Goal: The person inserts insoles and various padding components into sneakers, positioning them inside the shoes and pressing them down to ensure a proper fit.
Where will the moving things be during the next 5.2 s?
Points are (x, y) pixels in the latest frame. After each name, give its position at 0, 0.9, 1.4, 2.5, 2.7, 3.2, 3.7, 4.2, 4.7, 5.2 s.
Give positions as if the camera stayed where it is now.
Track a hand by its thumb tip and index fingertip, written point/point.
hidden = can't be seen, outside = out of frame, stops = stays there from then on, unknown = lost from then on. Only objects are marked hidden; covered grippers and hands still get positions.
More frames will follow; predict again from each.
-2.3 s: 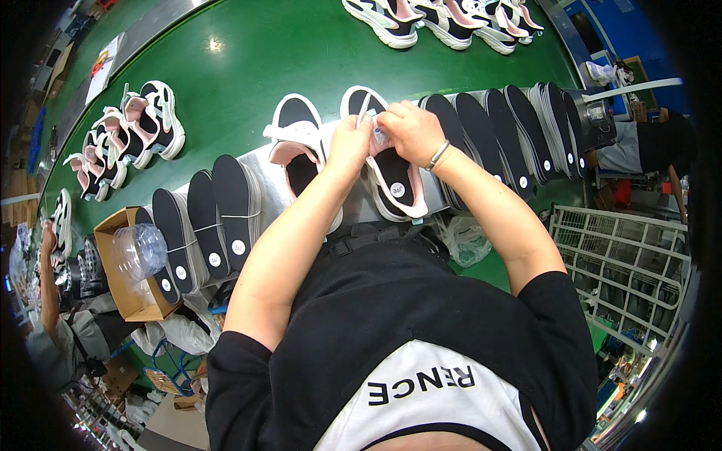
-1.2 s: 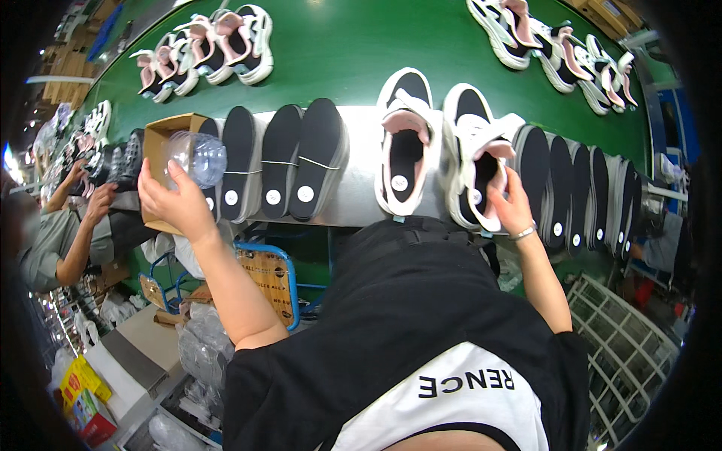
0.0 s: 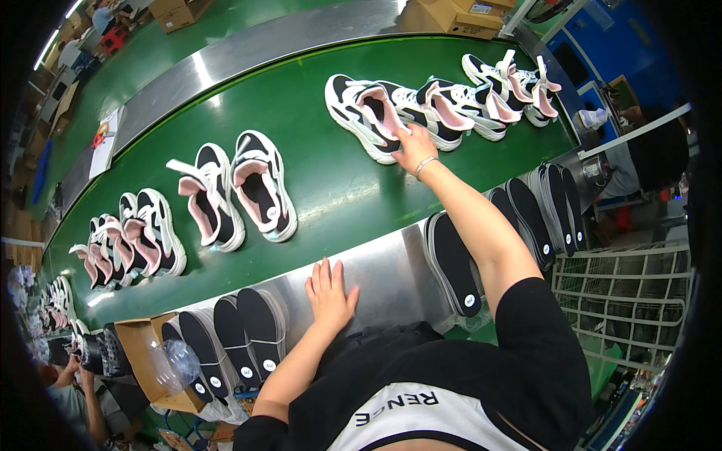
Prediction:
black and white sneaker with pink lining: (364, 117) (339, 203) (341, 277) (345, 281) (348, 285) (339, 278) (334, 277) (336, 269) (341, 270) (353, 273)
black and white sneaker with pink lining: (420, 114) (370, 171) (385, 280) (380, 322) stops
black insole: hidden hidden hidden (429, 271) (369, 311) (365, 300) (350, 280) (356, 268) (362, 282) (361, 294)
left hand: (356, 291)/(339, 264) (377, 235)/(324, 212) (360, 273)/(334, 259) (339, 269)/(342, 261) (339, 269)/(342, 266) (328, 260)/(325, 266) (339, 271)/(325, 267) (342, 266)/(328, 261) (347, 265)/(329, 261) (335, 261)/(343, 261)
right hand: (395, 156)/(395, 135) (411, 199)/(416, 186) (430, 281)/(426, 272) (455, 295)/(462, 291) (399, 327)/(399, 325) (396, 328)/(400, 309) (370, 300)/(368, 294) (380, 299)/(375, 291) (399, 315)/(395, 307) (362, 283)/(354, 274)

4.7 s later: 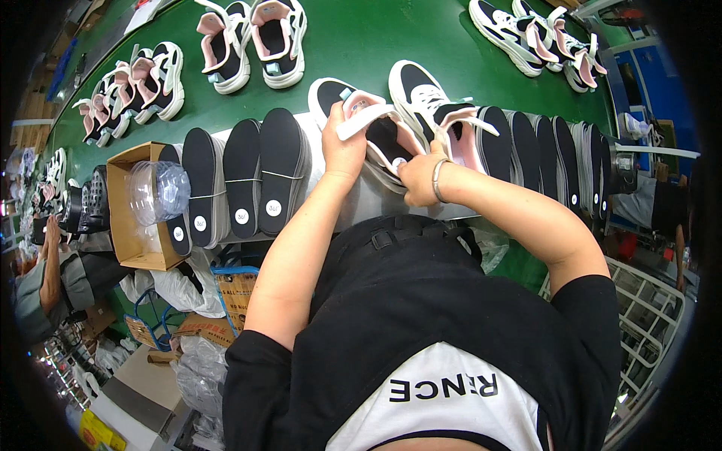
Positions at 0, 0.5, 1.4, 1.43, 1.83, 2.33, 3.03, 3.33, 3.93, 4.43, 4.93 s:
black and white sneaker with pink lining: (363, 131) (377, 135) (378, 132) (377, 133) (394, 126) stops
black and white sneaker with pink lining: (435, 115) (435, 115) (435, 115) (435, 115) (435, 115) (466, 125) (469, 131) stops
black insole: hidden hidden hidden hidden hidden (540, 162) (540, 155) (530, 194) (489, 155) (471, 142) (474, 140)
left hand: (375, 114)/(356, 108) (364, 106)/(371, 113) (368, 110)/(373, 112) (372, 111)/(375, 111) (445, 170)/(438, 145) (153, 165)/(119, 175) (455, 104)/(444, 82) (460, 105)/(447, 98) (462, 114)/(447, 106) (468, 118)/(455, 110) (469, 115)/(456, 106)
right hand: (417, 190)/(413, 185) (390, 130)/(383, 119) (458, 130)/(457, 133) (463, 134)/(461, 136) (454, 165)/(453, 164) (471, 189)/(476, 175) (529, 169)/(544, 165) (522, 184)/(519, 194) (501, 189)/(504, 179) (472, 168)/(469, 163) (478, 172)/(473, 163)

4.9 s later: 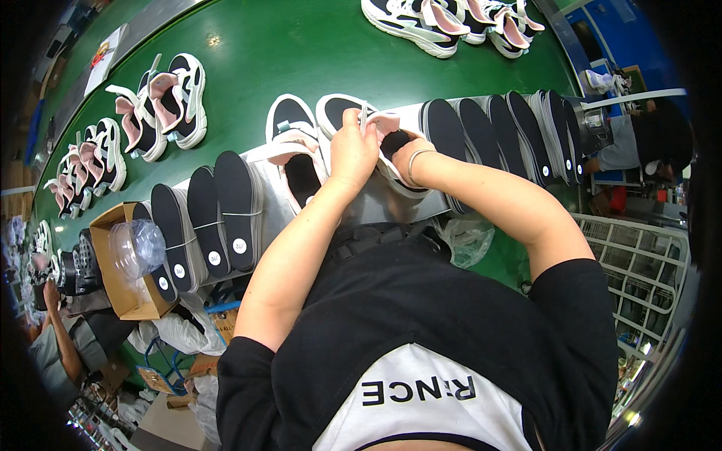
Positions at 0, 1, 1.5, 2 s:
black and white sneaker with pink lining: (372, 142) (391, 151) stops
black insole: (394, 144) (407, 166) stops
left hand: (373, 123)/(358, 117) (365, 109)/(371, 125) (421, 134)/(400, 116) (127, 238)/(118, 234)
right hand: (410, 175)/(405, 166) (393, 133)/(383, 122) (436, 149)/(438, 147) (436, 174)/(436, 159)

